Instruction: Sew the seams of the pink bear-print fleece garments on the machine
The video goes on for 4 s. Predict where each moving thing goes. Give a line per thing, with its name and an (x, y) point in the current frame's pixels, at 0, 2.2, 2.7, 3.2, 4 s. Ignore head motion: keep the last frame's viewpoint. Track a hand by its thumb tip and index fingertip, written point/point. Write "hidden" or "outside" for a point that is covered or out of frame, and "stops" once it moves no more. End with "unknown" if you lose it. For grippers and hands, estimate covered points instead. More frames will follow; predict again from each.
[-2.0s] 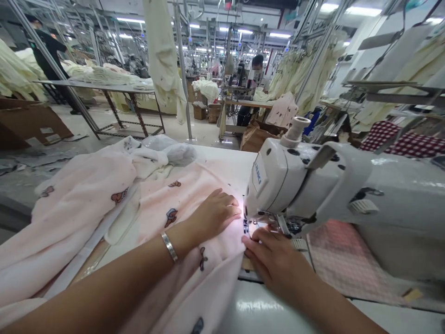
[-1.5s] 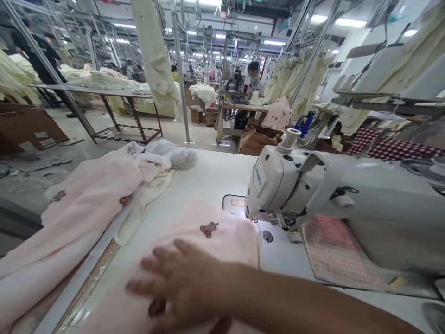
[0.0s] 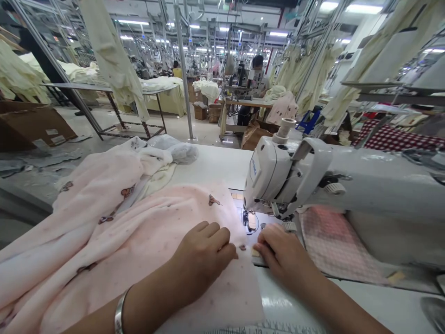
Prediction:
pink bear-print fleece garment: (160, 241) (163, 228) (164, 225) (184, 264) (187, 246)
left hand: (233, 245)/(224, 254) (236, 246)/(248, 235) (237, 225)/(239, 223) (241, 304)/(253, 292) (252, 258)/(249, 232)
right hand: (258, 242)/(263, 252) (258, 213)/(262, 213) unknown

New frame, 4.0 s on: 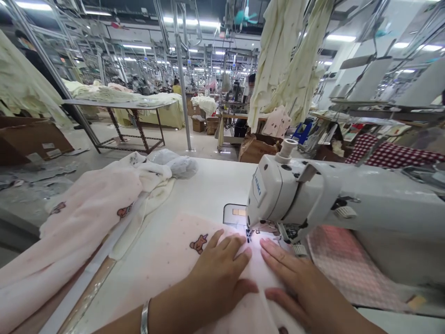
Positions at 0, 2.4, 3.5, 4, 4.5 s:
pink bear-print fleece garment: (188, 274) hidden (7, 136) stops
pink bear-print fleece garment: hidden hidden hidden outside (65, 261)

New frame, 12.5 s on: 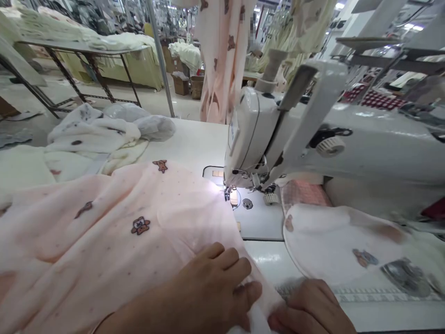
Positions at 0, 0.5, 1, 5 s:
pink bear-print fleece garment: (139, 246) (130, 252) (132, 226) (103, 248)
left hand: (260, 329)/(253, 290) (243, 266)/(243, 236) (215, 211)/(220, 189) (234, 243)/(229, 210)

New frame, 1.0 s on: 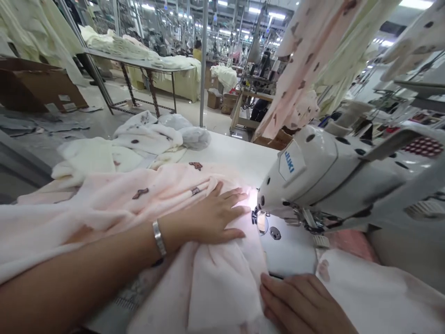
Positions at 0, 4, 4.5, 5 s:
pink bear-print fleece garment: (167, 227) (144, 243) (156, 229) (160, 231)
left hand: (245, 234)/(251, 211) (266, 277)/(259, 236) (264, 257)/(262, 235) (257, 303)/(265, 265)

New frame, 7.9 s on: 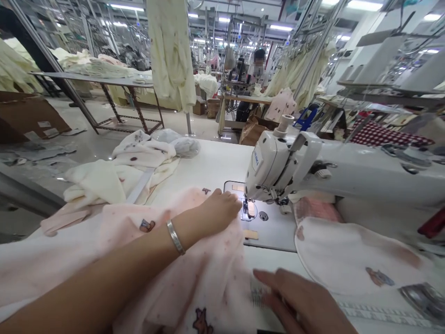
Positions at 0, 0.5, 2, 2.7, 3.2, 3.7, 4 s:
pink bear-print fleece garment: (167, 260) (165, 250) (176, 234) (185, 227) (186, 226) (185, 207) (183, 208)
left hand: (231, 211)/(233, 215) (235, 249)/(242, 235) (244, 237)/(240, 243) (241, 212)/(242, 210) (236, 208)/(242, 200) (239, 184)/(242, 183) (227, 237)/(234, 233)
right hand: (271, 295)/(254, 276) (249, 261)/(242, 253) (254, 266)/(245, 259) (251, 232)/(248, 227) (256, 230)/(256, 237) unknown

